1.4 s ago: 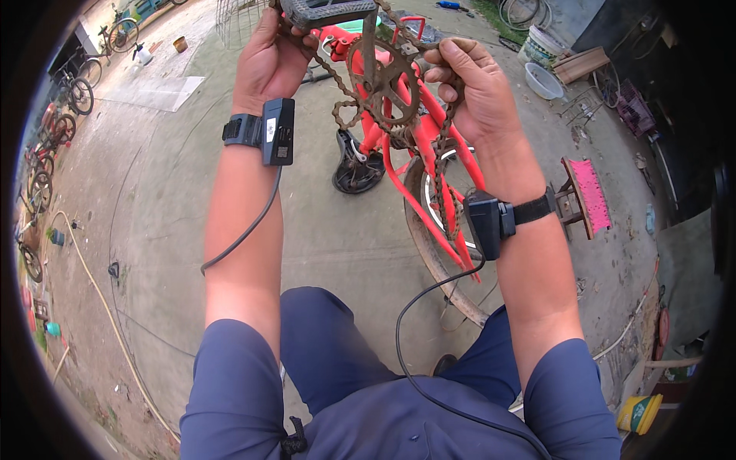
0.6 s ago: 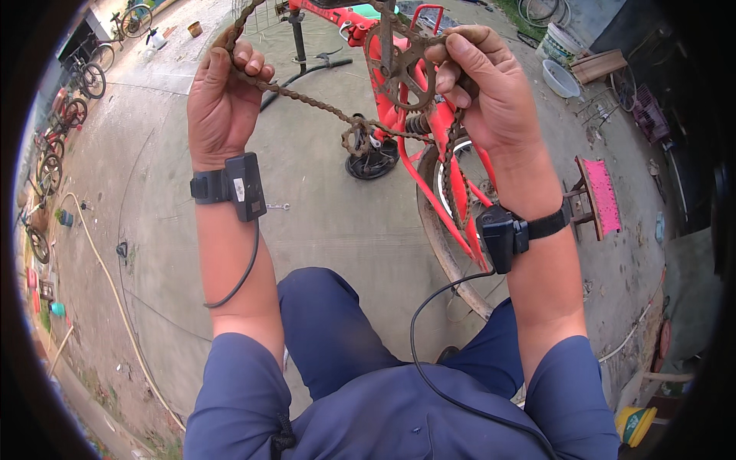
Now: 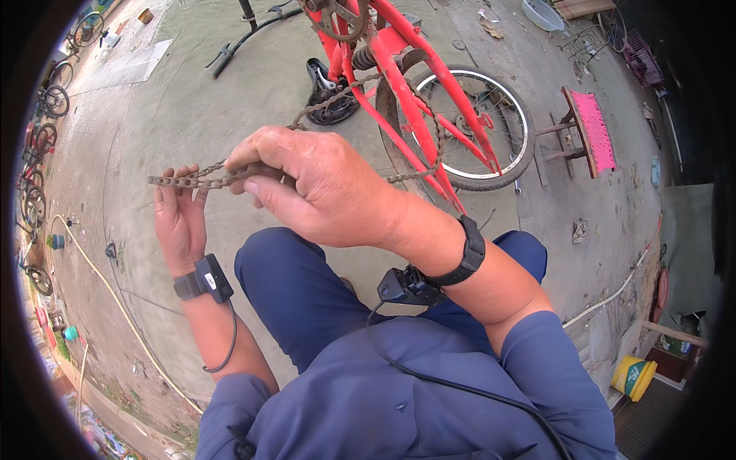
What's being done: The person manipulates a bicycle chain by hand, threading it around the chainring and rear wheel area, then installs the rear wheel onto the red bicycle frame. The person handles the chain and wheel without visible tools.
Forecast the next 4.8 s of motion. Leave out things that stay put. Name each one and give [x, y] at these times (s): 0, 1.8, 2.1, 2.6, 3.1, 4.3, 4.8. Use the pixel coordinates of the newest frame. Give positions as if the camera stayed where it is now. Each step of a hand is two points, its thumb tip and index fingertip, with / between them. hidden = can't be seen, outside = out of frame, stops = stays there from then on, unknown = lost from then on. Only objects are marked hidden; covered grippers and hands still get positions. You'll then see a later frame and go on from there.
rusty bicycle chain: [308, 113] [294, 146] [302, 152] [318, 176] [348, 200] [400, 238] [367, 245]
left hand: [163, 184]/[168, 166] [199, 228]/[206, 207] [199, 251]/[207, 229] [221, 303]/[224, 275] [301, 360]/[298, 327] [451, 359]/[445, 346] [386, 356]/[380, 344]
right hand: [258, 184]/[241, 165] [278, 257]/[265, 245] [279, 277]/[278, 264] [340, 273]/[324, 254] [433, 300]/[416, 295] [500, 275]/[486, 269] [452, 294]/[439, 292]

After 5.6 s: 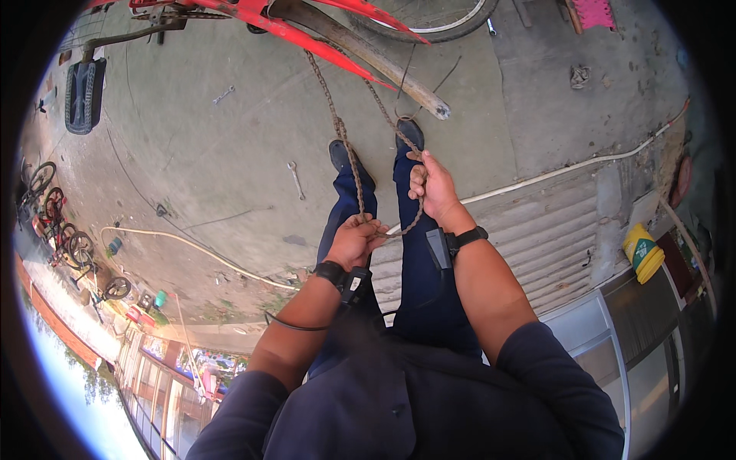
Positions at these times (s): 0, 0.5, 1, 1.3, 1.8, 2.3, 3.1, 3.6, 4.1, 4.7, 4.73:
rusty bicycle chain: [340, 128] [329, 135] [338, 155] [342, 153] [337, 157] [325, 161] [321, 164] [319, 162] [325, 160] stops
left hand: [374, 225]/[371, 217] [353, 240]/[353, 232] [364, 247]/[367, 234] [369, 243]/[375, 229] [362, 240]/[367, 227] [347, 244]/[354, 237] [342, 240]/[350, 239] [338, 233]/[348, 233] [348, 236]/[351, 236] stops
right hand: [426, 152]/[411, 159] [380, 191]/[369, 200] [400, 223]/[383, 231] [400, 235]/[383, 241] [392, 247]/[380, 246] [384, 251]/[375, 249] [393, 250]/[390, 253] [393, 250]/[392, 255] [394, 250]/[391, 253] [402, 241]/[390, 236] [401, 241]/[389, 236]

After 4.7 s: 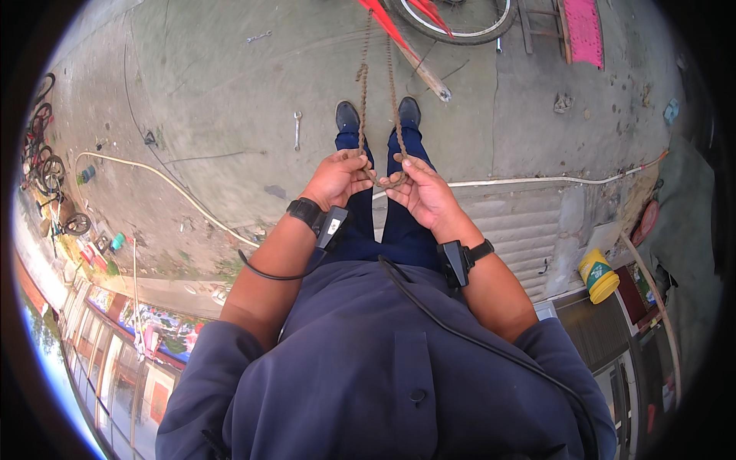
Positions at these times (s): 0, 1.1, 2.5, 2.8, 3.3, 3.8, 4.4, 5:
rusty bicycle chain: [363, 87] [371, 103] [352, 104] [347, 79] [363, 80] [373, 83] [379, 110] [362, 70]
left hand: [363, 155]/[364, 155] [370, 69]/[364, 71] [340, 83]/[336, 82] [339, 95]/[336, 95] [347, 113]/[345, 116] [362, 105]/[364, 109] [355, 68]/[363, 74] [282, 41]/[301, 37]
right hand: [407, 159]/[396, 158] [400, 173]/[389, 172] [445, 81]/[447, 75] [402, 82]/[405, 82] [359, 106]/[363, 103] [366, 122]/[365, 117] [409, 147]/[411, 141] [432, 107]/[430, 92]

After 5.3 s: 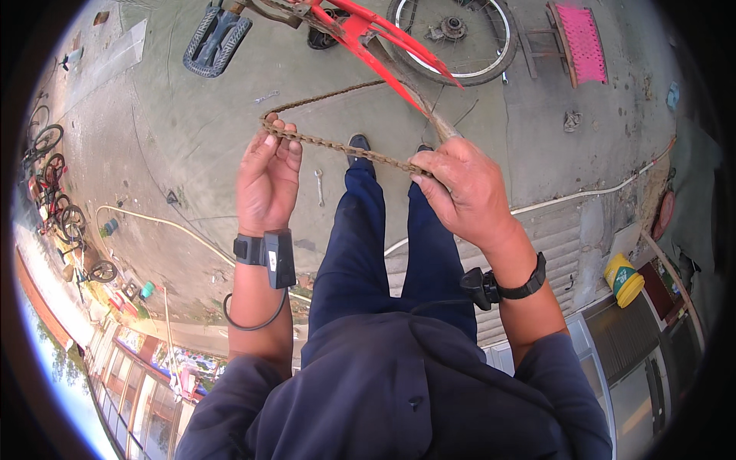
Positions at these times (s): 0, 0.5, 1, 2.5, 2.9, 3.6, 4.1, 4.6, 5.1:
rusty bicycle chain: [343, 147] [249, 85] [248, 36] [301, 19] [302, 16] [305, 16] [302, 15] stops
left hand: [266, 137]/[270, 117] [180, 96]/[177, 83] [172, 39]/[184, 27] outside outside outside outside outside [243, 10]/[251, 1]
right hand: [422, 177]/[418, 164] [323, 97]/[311, 80] [311, 57]/[308, 37] [347, 52]/[352, 41] [348, 46]/[349, 35] [338, 41]/[343, 32] [327, 38]/[338, 26] [315, 28]/[321, 18] [316, 30]/[323, 20]

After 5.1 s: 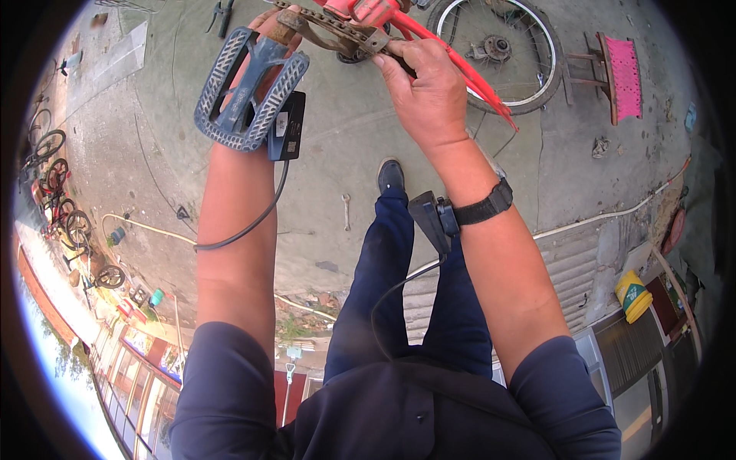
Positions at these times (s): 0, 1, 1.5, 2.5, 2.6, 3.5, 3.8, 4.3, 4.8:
rusty bicycle chain: [351, 32] [370, 43] [371, 44] [395, 61] [395, 62] [422, 78] [425, 74] [427, 84] [428, 88]
left hand: [269, 21]/[278, 7] [288, 14]/[286, 4] [279, 13]/[284, 2] [285, 46]/[281, 29] [287, 49]/[282, 33] [303, 40]/[293, 15] [300, 25]/[302, 5] [290, 22]/[301, 11] [302, 18]/[308, 6]
right hand: [379, 63]/[388, 50] [401, 76]/[407, 59] [402, 78]/[408, 61] [447, 108]/[445, 96] [449, 109]/[447, 97] [516, 189]/[522, 187] [529, 189]/[535, 187] [529, 178]/[537, 178] [518, 172]/[524, 171]

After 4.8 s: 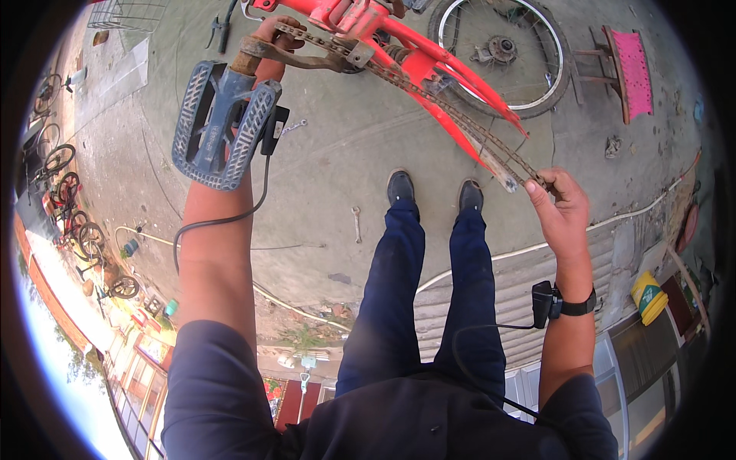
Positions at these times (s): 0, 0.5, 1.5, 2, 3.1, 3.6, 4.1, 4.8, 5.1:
rusty bicycle chain: [428, 99] [416, 85] [410, 80] [411, 81] [432, 112] [446, 125] [468, 163] [471, 184] [451, 167]
left hand: [292, 32]/[298, 18] [286, 36]/[288, 25] [209, 21]/[229, 15] [207, 38]/[234, 19] [305, 91]/[298, 83] [413, 222]/[408, 214] [518, 280]/[515, 252] [521, 279]/[521, 267] [515, 268]/[517, 262]
right hand: [528, 185]/[534, 184] [508, 167]/[513, 163] [527, 165]/[525, 158] [510, 173]/[511, 166] [536, 211]/[539, 206] [549, 226]/[553, 216] [538, 264]/[537, 244] [546, 289]/[535, 268] [593, 227]/[582, 215]

